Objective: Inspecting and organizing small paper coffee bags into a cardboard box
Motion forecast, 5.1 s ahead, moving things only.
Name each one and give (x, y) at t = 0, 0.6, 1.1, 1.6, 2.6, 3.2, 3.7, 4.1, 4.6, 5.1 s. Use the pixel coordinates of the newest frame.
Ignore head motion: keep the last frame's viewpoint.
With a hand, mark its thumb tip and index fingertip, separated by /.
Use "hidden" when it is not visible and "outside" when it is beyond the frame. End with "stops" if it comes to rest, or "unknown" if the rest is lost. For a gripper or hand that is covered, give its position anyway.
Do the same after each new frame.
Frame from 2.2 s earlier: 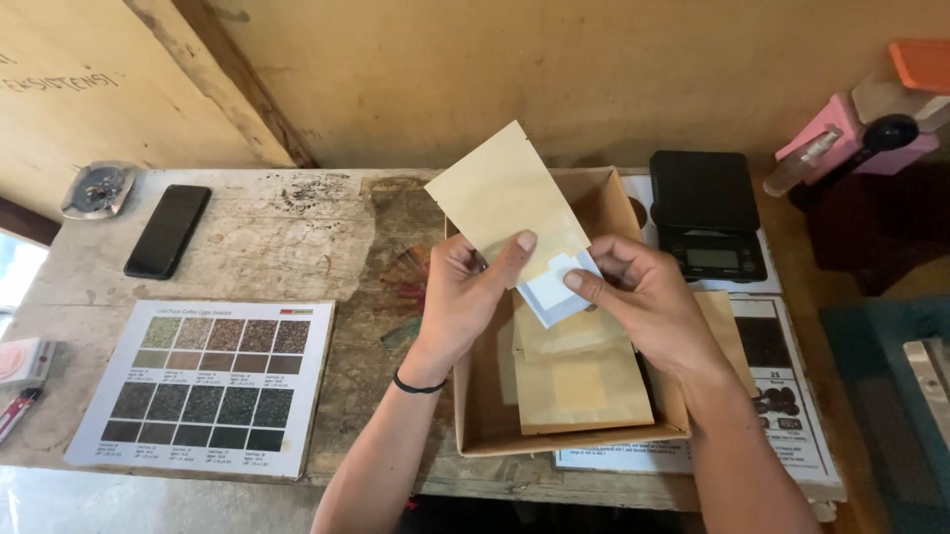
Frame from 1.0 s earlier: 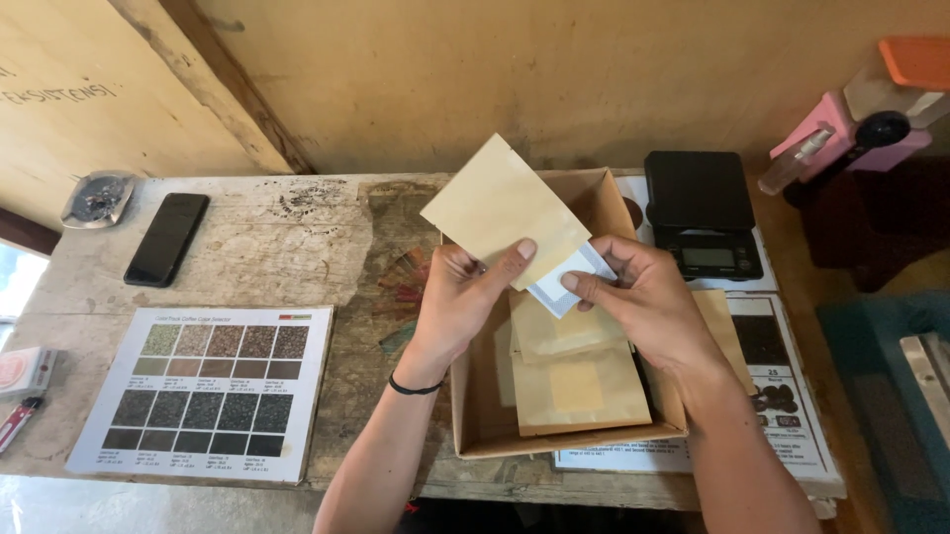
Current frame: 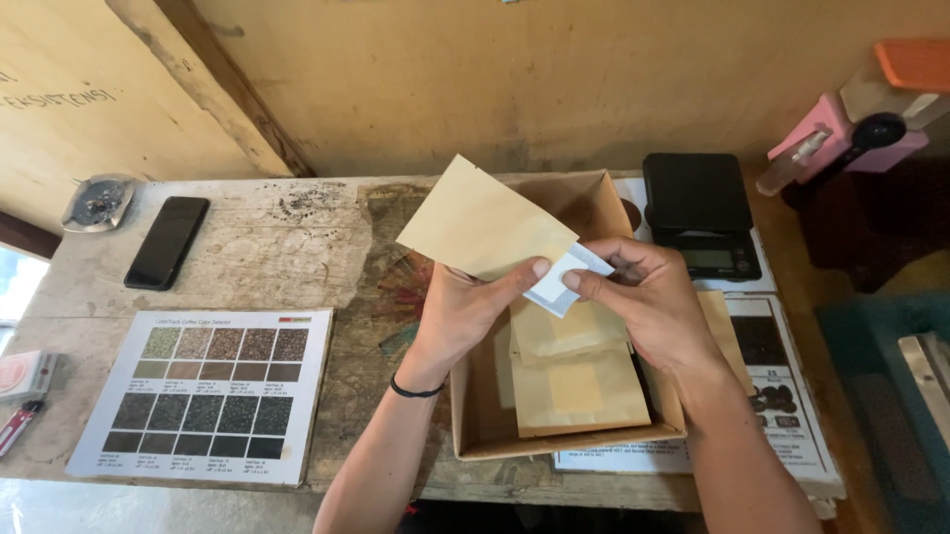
tan paper coffee pouch: (484, 231) (527, 181) (527, 182) (535, 230) (534, 299) (534, 298) (540, 302) (542, 280) stops
white drip coffee filter sachet: (568, 279) (589, 255) (584, 251) (617, 236) (551, 247) (560, 252) (558, 252) (561, 255) (561, 257) (561, 264)
left hand: (544, 273)/(535, 225) (536, 262)/(533, 273) (536, 260)/(537, 271) (571, 317)/(566, 330) (525, 249)/(534, 251) (529, 251)/(536, 249) (543, 264)/(539, 240) (560, 327)/(520, 240) (556, 325)/(522, 255) (553, 323)/(523, 257)
right hand: (563, 280)/(567, 256) (589, 250)/(595, 234) (582, 252)/(583, 245) (601, 239)/(602, 233) (569, 266)/(570, 255) (568, 270)/(574, 243) (570, 270)/(570, 270) (567, 268)/(570, 268) (570, 272)/(570, 273) (561, 282)/(566, 285)

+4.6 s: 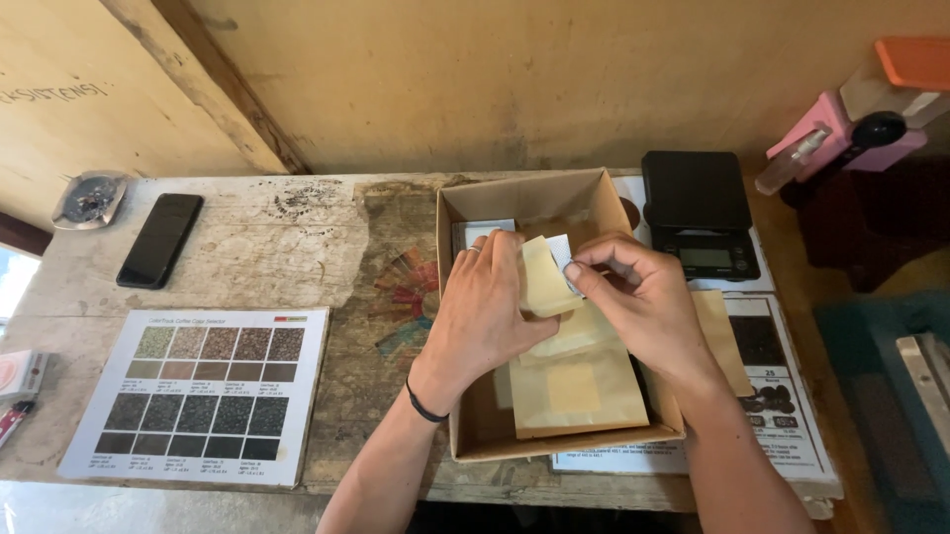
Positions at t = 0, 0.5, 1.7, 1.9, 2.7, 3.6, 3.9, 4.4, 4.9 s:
tan paper coffee pouch: (543, 280) (542, 284) (542, 303) (542, 304) (534, 309) (524, 332) (524, 323) (540, 282) (530, 220)
white drip coffee filter sachet: (561, 255) (561, 262) (558, 251) (554, 255) (552, 272) (557, 320) (562, 315) (596, 291) (596, 265)
left hand: (556, 324)/(522, 253) (553, 322)/(522, 255) (525, 256)/(531, 251) (523, 251)/(526, 254) (528, 256)/(532, 265) (519, 251)/(526, 259) (496, 235)/(508, 232) (523, 242)/(491, 191) (532, 248)/(529, 230)
right hand: (570, 271)/(570, 272) (561, 280)/(566, 284) (570, 271)/(571, 258) (572, 274)/(572, 265) (552, 305)/(547, 283) (557, 303)/(550, 290) (560, 299)/(550, 269) (581, 273)/(583, 240) (617, 233)/(621, 217)

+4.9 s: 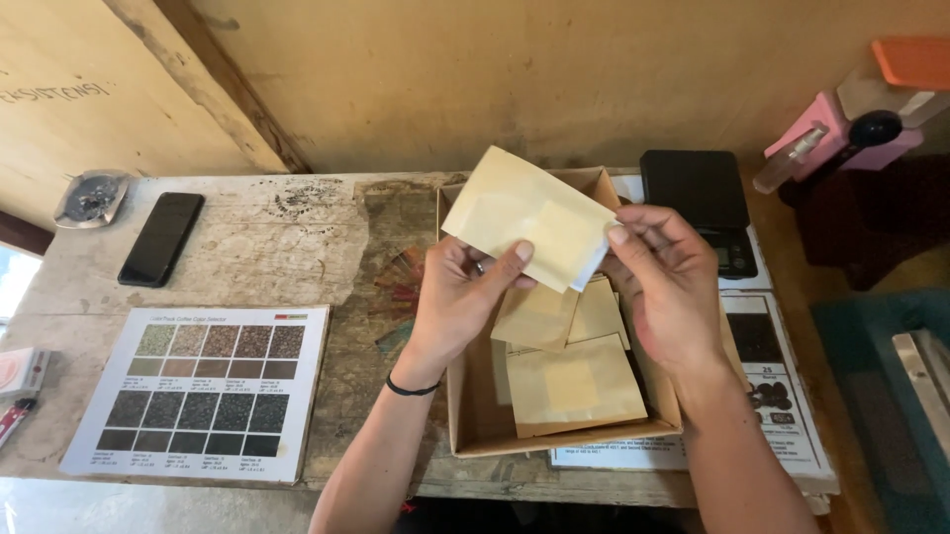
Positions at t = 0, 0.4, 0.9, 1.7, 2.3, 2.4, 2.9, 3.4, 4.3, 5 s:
tan paper coffee pouch: (527, 218) (521, 212) (522, 210) (527, 213) (526, 211) (527, 207) (527, 207) (531, 211) (526, 220) (547, 227)
white drip coffee filter sachet: (592, 263) (594, 240) (596, 238) (605, 233) hidden hidden hidden hidden hidden hidden
left hand: (529, 246)/(525, 228) (541, 253)/(536, 237) (540, 263)/(533, 239) (548, 264)/(537, 242) (549, 263)/(532, 237) (548, 258)/(526, 232) (545, 259)/(531, 244) (549, 265)/(538, 250) (524, 239)/(520, 225) (503, 235)/(498, 202)
right hand: (613, 231)/(616, 215) (582, 256)/(582, 247) (576, 263)/(582, 243) (587, 255)/(586, 249) (577, 262)/(568, 249) (579, 258)/(573, 249) (567, 267)/(554, 253) (571, 268)/(557, 241) (564, 270)/(558, 259) (585, 250)/(583, 246)

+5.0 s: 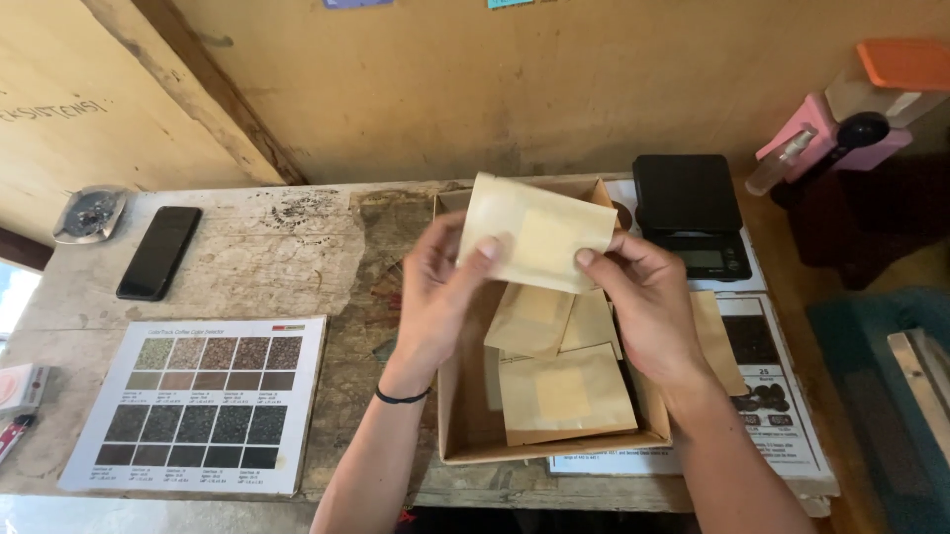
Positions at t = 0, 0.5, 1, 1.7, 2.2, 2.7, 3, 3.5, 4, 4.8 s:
tan paper coffee pouch: (537, 234) (529, 301) (541, 299) (539, 296) (526, 273) (564, 261) (562, 271) (565, 288) (566, 279) (542, 253)
left hand: (493, 243)/(488, 211) (518, 260)/(523, 254) (514, 258)/(521, 257) (506, 253)/(513, 252) (510, 259)/(473, 208) (541, 283)/(533, 259) (539, 287)/(534, 281) (500, 246)/(498, 219) (549, 285)/(545, 257) (526, 274)/(524, 266)
right hand: (575, 256)/(573, 253) (553, 281)/(543, 282) (542, 286)/(540, 282) (544, 304)/(573, 219) (535, 317)/(545, 276) (551, 279)/(561, 253) (563, 264)/(565, 254) (539, 288)/(553, 270) (550, 281)/(571, 261) (551, 266)/(556, 271)

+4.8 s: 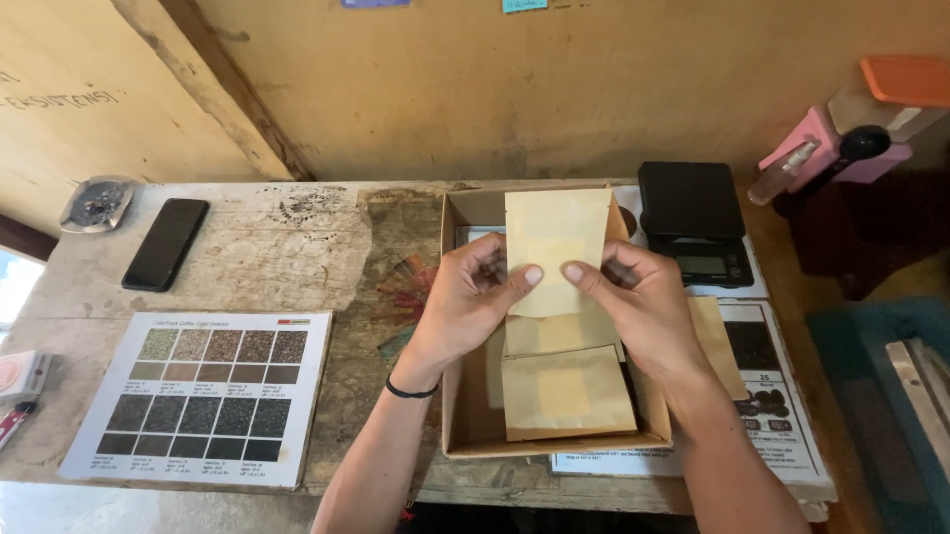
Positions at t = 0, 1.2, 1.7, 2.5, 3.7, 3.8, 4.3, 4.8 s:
tan paper coffee pouch: (555, 252) (551, 245) (540, 256) (532, 253) (572, 260) (569, 257) (560, 252) (574, 239)
left hand: (540, 272)/(537, 264) (549, 265)/(545, 258) (542, 263)/(541, 253) (527, 253)/(494, 214) (546, 273)/(541, 272) (542, 266)/(536, 268) (532, 257)/(529, 262) (548, 281)/(543, 276)
right hand: (563, 265)/(567, 270) (544, 270)/(543, 275) (587, 258)/(589, 300) (555, 304)/(556, 273) (564, 267)/(570, 250) (570, 263)/(569, 249) (561, 264)/(571, 262) (565, 267)/(569, 251)

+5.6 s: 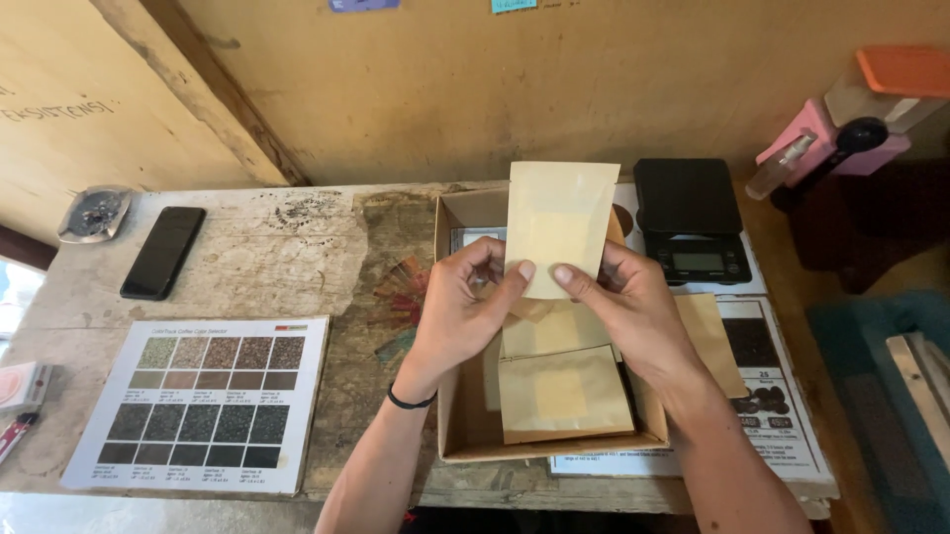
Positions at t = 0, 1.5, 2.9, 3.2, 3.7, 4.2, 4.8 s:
tan paper coffee pouch: (558, 228) (543, 290) (545, 256) (543, 251) (547, 233) (536, 223) (531, 232)
left hand: (527, 270)/(524, 273) (537, 280)/(531, 281) (529, 276)/(521, 279) (547, 283)/(545, 281) (546, 284)/(540, 276) (532, 273)/(526, 266) (532, 267)/(530, 251)
right hand: (545, 267)/(547, 262) (547, 282)/(553, 275) (541, 277)/(543, 271) (558, 258)/(559, 266) (535, 284)/(544, 287) (560, 265)/(564, 280) (566, 260)/(569, 230)

